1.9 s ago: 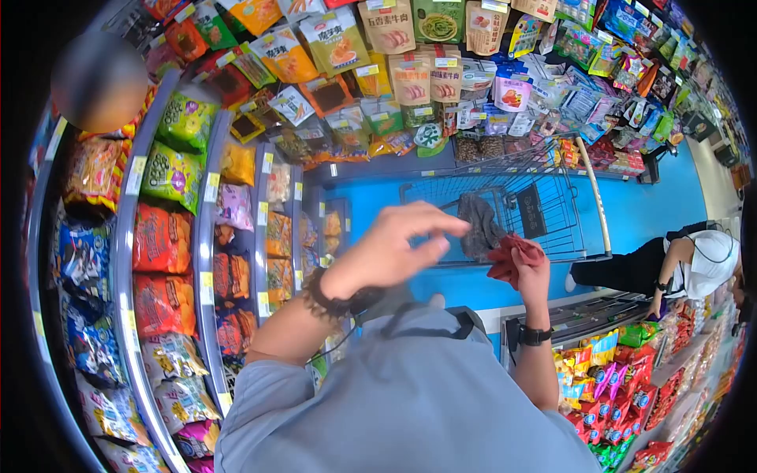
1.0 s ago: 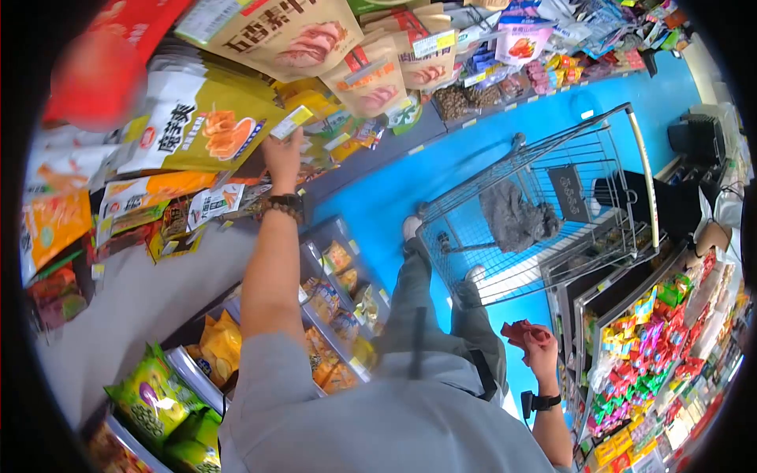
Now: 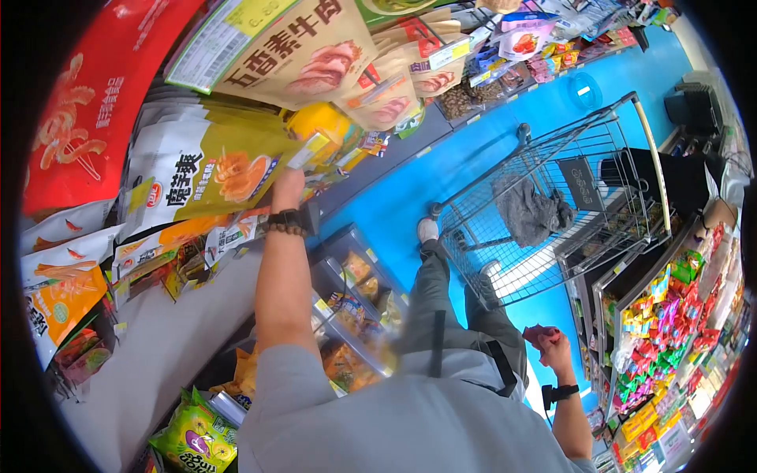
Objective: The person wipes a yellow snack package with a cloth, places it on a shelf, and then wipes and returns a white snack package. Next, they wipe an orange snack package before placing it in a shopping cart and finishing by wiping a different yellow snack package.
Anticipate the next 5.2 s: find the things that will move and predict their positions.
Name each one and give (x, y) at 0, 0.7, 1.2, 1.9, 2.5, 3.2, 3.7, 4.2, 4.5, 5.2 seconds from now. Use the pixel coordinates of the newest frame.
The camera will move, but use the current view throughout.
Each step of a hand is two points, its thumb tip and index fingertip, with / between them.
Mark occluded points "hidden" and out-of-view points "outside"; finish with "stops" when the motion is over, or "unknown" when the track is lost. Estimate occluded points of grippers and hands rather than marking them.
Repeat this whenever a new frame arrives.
red cloth: (539, 337) (540, 341) (544, 357) (554, 408) (603, 375) (546, 400) (483, 405) (418, 386) (419, 338) (369, 296)
yellow snack package with teal back: (322, 128) (362, 221) (510, 230) (508, 243) (498, 228) stops
yellow snack package: hidden (360, 230) (504, 238) (516, 249) (516, 256) stops
left hand: (297, 166)/(297, 163) (348, 226)/(348, 219) (521, 260)/(514, 255) (525, 270)/(521, 267) (582, 371)/(584, 354) (528, 416)/(533, 398) (435, 405)/(440, 388) (390, 408)/(384, 372) (373, 359)/(364, 337) (352, 301)/(347, 291)
right hand: (541, 335)/(541, 331) (542, 343)/(540, 341) (547, 358)/(544, 354) (558, 404)/(553, 402) (610, 371)/(610, 360) (579, 383)/(564, 367) (528, 414)/(520, 381) (446, 376)/(436, 351) (430, 330)/(430, 312) (377, 303)/(371, 292)

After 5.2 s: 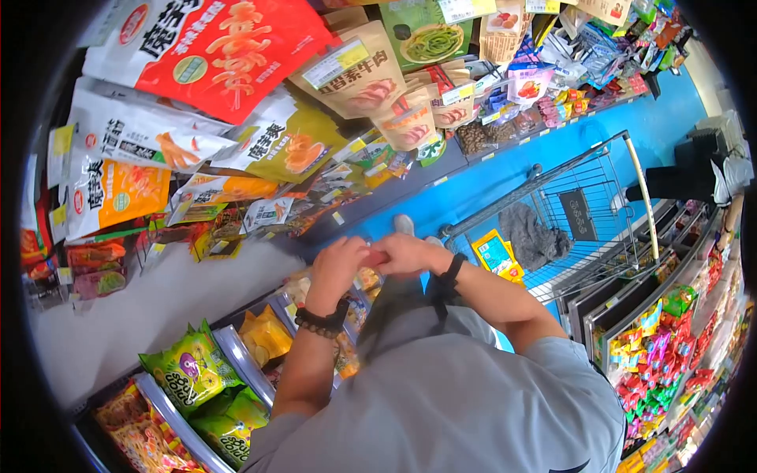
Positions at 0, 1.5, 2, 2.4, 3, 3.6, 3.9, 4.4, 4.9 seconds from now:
red cloth: (376, 257) (345, 131) (342, 133) hidden hidden hidden (343, 130) (375, 164) (401, 283)
left hand: (363, 253)/(361, 247) (339, 157)/(343, 164) (340, 159)/(344, 163) (339, 158)/(341, 154) (337, 161)/(342, 165) (337, 157)/(342, 159) (337, 161)/(342, 168) (343, 187)/(345, 183) (361, 287)/(399, 272)
right hand: (381, 266)/(378, 258) (356, 123)/(348, 132) (353, 128)/(344, 133) (357, 137)/(361, 140) (328, 111)/(329, 112) (340, 118)/(330, 119) (351, 121)/(343, 137) (385, 147)/(375, 147) (429, 305)/(396, 254)

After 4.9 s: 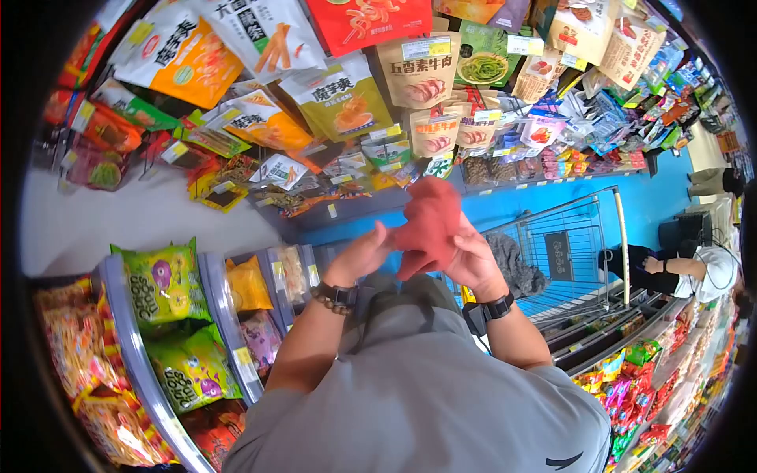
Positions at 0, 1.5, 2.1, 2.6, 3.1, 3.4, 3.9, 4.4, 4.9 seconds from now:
red cloth: (428, 227) (560, 434) (575, 426) (548, 401) (520, 392) (512, 401) (564, 390) (583, 427) (586, 456)
yellow snack package with teal back: (476, 275) (476, 275) (476, 275) (476, 275) (474, 275) (468, 274) (508, 317) (577, 377) (583, 411)
left hand: (387, 226)/(419, 228) (550, 438)/(558, 431) (569, 424)/(586, 409) (547, 387)/(557, 382) (501, 307)/(497, 300) (494, 306)/(491, 299) (535, 325)/(541, 324) (578, 421)/(596, 402) (579, 462)/(596, 446)
right hand: (460, 236)/(433, 197) (561, 440)/(572, 425) (581, 425)/(595, 415) (566, 398)/(553, 388) (527, 396)/(527, 390) (519, 404)/(519, 399) (567, 398)/(571, 392) (557, 445)/(592, 422) (562, 469)/(582, 461)

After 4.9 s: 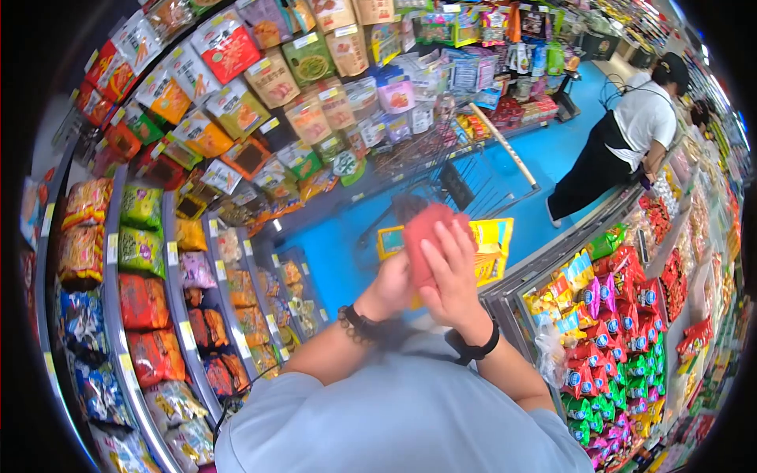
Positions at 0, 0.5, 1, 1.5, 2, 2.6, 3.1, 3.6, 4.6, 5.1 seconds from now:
red cloth: (433, 240) (343, 269) (264, 260) (260, 228) (270, 222) (276, 226) (345, 254) (316, 244) (251, 221) (244, 210)
yellow snack package with teal back: (471, 252) (377, 260) (318, 247) (301, 251) (299, 257) (290, 260) (314, 237) (316, 230) (290, 224) (276, 223)
left hand: (419, 247)/(446, 226) (327, 282)/(353, 256) (242, 278)/(263, 252) (241, 274)/(257, 254) (236, 272)/(256, 244) (222, 280)/(243, 254) (228, 245)/(244, 224) (288, 254)/(270, 216) (219, 265)/(254, 215) (221, 265)/(238, 216)
right hand: (418, 284)/(422, 242) (356, 304)/(345, 258) (277, 299)/(256, 269) (268, 264)/(262, 220) (275, 238)/(274, 199) (278, 236)/(279, 195) (341, 217)/(307, 214) (310, 225)/(284, 216) (249, 248)/(262, 198) (245, 254)/(240, 215)

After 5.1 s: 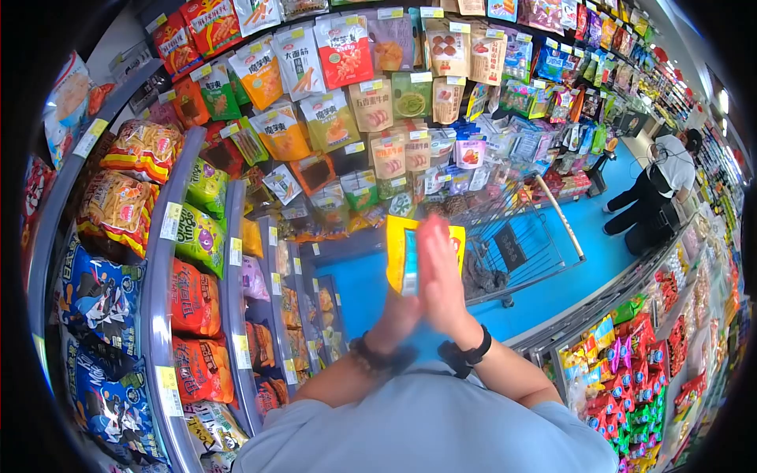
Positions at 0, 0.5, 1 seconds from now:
red cloth: (434, 236) (452, 254) (439, 259)
yellow snack package with teal back: (416, 254) (399, 259) (410, 256)
left hand: (414, 290)/(420, 241) (359, 283)/(384, 250) (402, 258)/(384, 229)
right hand: (421, 282)/(427, 240) (460, 253)/(452, 232) (474, 242)/(434, 231)

